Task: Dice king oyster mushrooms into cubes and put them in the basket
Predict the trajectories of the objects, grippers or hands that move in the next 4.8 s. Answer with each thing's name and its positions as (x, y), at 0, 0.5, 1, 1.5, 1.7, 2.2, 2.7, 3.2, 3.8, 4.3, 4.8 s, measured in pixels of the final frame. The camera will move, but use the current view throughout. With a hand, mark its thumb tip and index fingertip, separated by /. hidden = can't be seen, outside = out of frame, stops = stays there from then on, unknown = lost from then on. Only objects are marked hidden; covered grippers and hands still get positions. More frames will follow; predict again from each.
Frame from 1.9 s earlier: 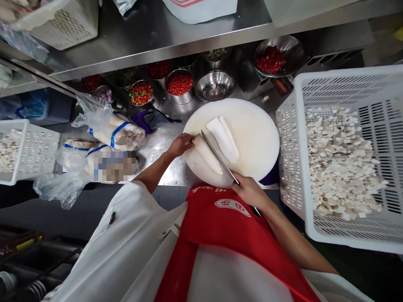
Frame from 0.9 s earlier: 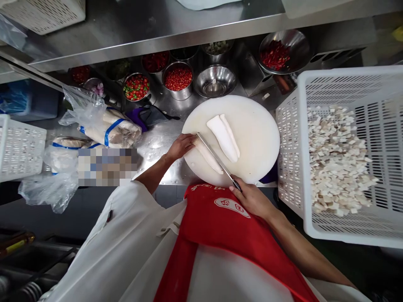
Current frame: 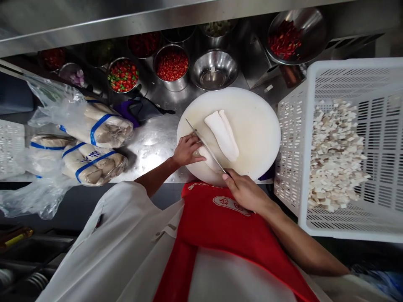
steel cleaver with black handle: (207, 148) (210, 155) (207, 152) (207, 156) (208, 157) (206, 154) (213, 160) (209, 157) (206, 155) (203, 149) (215, 164)
king oyster mushroom piece: (207, 155) (206, 155) (205, 157) (204, 154) (205, 154) (204, 155) (204, 157) (202, 157) (202, 155) (201, 157) (198, 156)
left hand: (205, 161)/(201, 146) (205, 161)/(201, 146) (204, 160)/(200, 147) (203, 161)/(199, 147) (204, 161)/(199, 147) (203, 161)/(199, 147) (204, 161)/(198, 147) (202, 159)/(197, 149) (202, 159)/(198, 148) (207, 168)/(205, 155) (208, 168)/(207, 158)
right hand: (224, 174)/(220, 174) (225, 181)/(220, 174) (225, 182)/(220, 179) (218, 179)/(216, 174) (220, 179)/(217, 174) (220, 192)/(214, 169) (229, 195)/(220, 182) (228, 192)/(223, 183) (224, 186)/(222, 185) (220, 181)/(217, 177) (231, 196)/(229, 193)

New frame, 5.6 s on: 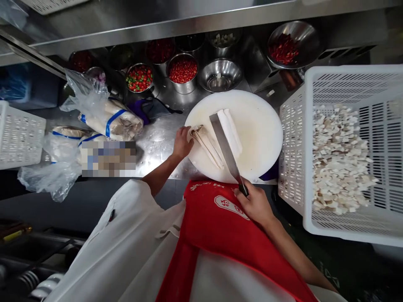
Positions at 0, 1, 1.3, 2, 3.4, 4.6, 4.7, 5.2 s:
steel cleaver with black handle: (226, 148) (271, 147) (249, 137) (239, 135) (238, 138) (234, 140) (234, 139) (231, 138)
king oyster mushroom piece: (207, 147) (216, 151) stops
king oyster mushroom piece: (231, 133) (233, 139) (228, 139) (227, 141) (227, 143) (227, 144) (228, 142) (225, 141)
left hand: (193, 137)/(193, 130) (229, 129)/(233, 130) (215, 133)/(222, 123) (219, 138)/(222, 126) (221, 140)/(222, 133) stops
right hand: (236, 188)/(233, 177) (264, 181)/(262, 178) (257, 168)/(253, 159) (250, 167)/(245, 160) (251, 171)/(245, 165) (247, 174)/(241, 166) (249, 173)/(243, 167) (248, 170)/(244, 169)

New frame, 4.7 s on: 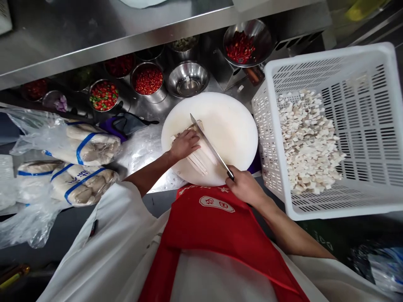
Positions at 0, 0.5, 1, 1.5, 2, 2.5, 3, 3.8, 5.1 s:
steel cleaver with black handle: (210, 145) (207, 145) (210, 146) (212, 143) (204, 144) (203, 142) (205, 146) (225, 197) (227, 133)
bunch of cut mushroom pieces: hidden hidden hidden hidden hidden hidden hidden (201, 147) (198, 137)
left hand: (199, 147)/(198, 140) (200, 147)/(197, 141) (200, 147)/(197, 141) (198, 146)/(196, 141) (197, 144)/(197, 142) (196, 144)/(197, 142) (195, 146)/(196, 143) (199, 157)/(211, 141) (194, 131)/(189, 122)
right hand: (229, 178)/(223, 171) (227, 175)/(224, 174) (227, 175)/(225, 174) (229, 178)/(224, 169) (224, 173)/(221, 173) (221, 173)/(217, 172) (223, 181)/(215, 166) (262, 264)/(246, 235) (238, 167)/(233, 152)

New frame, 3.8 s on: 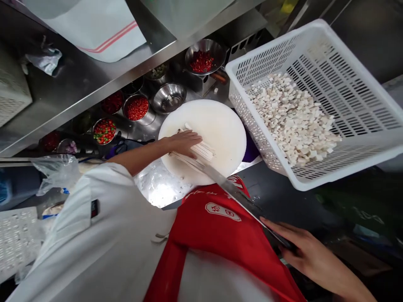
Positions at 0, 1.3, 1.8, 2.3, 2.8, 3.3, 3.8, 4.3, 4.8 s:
steel cleaver with black handle: (230, 188) (214, 129) (216, 135) (208, 126) (204, 124) (211, 136) (204, 130) (199, 125) (193, 125)
bunch of cut mushroom pieces: (196, 148) (191, 141) (189, 140) stops
left hand: (197, 157)/(204, 141) (186, 136)/(180, 131) (206, 147)/(197, 128) (205, 148)/(192, 128) (204, 150)/(192, 130) (200, 145)/(201, 139) (198, 148)/(198, 139) stops
right hand: (284, 244)/(259, 218) (233, 156)/(226, 144) (233, 158)/(232, 156) (224, 152)/(224, 150) (217, 148)/(217, 145) (228, 160)/(228, 158) (221, 155)/(221, 151) (213, 150)/(213, 147) (208, 148)/(209, 146)

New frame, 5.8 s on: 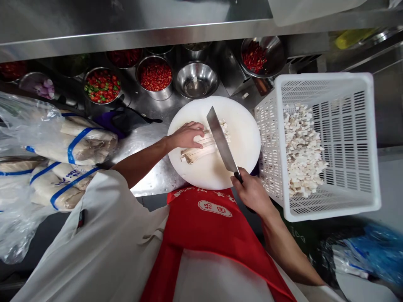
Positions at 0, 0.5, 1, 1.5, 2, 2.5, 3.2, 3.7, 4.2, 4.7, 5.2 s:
steel cleaver with black handle: (222, 142) (212, 131) (216, 143) (213, 145) (212, 135) (204, 133) (203, 133) (198, 134) (202, 150) (200, 144) (196, 140)
left hand: (200, 147)/(202, 138) (202, 152)/(206, 141) (203, 151)/(205, 143) (200, 149)/(200, 142) (199, 147)/(199, 142) (197, 143)/(199, 142) (194, 145)/(196, 143) (196, 148)/(195, 146) (191, 145)/(192, 144) (189, 147)/(189, 144) (189, 148)/(189, 146)
right hand: (233, 176)/(230, 169) (221, 163)/(220, 158) (224, 174)/(223, 171) (226, 181)/(225, 177) (219, 170)/(218, 166) (212, 165)/(212, 159) (209, 166)/(209, 161) (205, 166)/(206, 163) (211, 182)/(211, 181) (211, 180)/(210, 178) (203, 173)/(203, 170)

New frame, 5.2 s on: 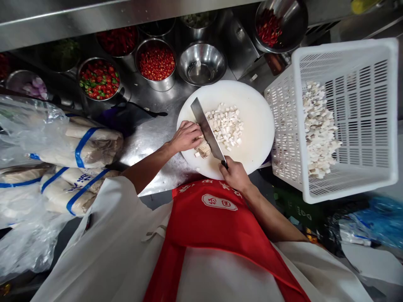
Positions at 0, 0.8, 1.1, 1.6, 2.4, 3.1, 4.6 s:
steel cleaver with black handle: (208, 131) (206, 131) (210, 144) (204, 137) (206, 149) (229, 137) (263, 149)
bunch of cut mushroom pieces: (218, 129) (218, 129) (218, 129) (219, 129) (218, 129) (205, 135) (226, 138)
left hand: (201, 140)/(201, 138) (199, 140)/(198, 139) (194, 139)/(195, 139) (196, 141)/(198, 140) (201, 156)/(201, 155) (205, 151)/(207, 147) (226, 132)/(219, 118)
right hand: (219, 165)/(218, 161) (219, 167)/(218, 163) (227, 181)/(225, 177) (218, 169)/(217, 167) (226, 182)/(224, 181) (230, 178)/(233, 180) (245, 196)/(248, 172)

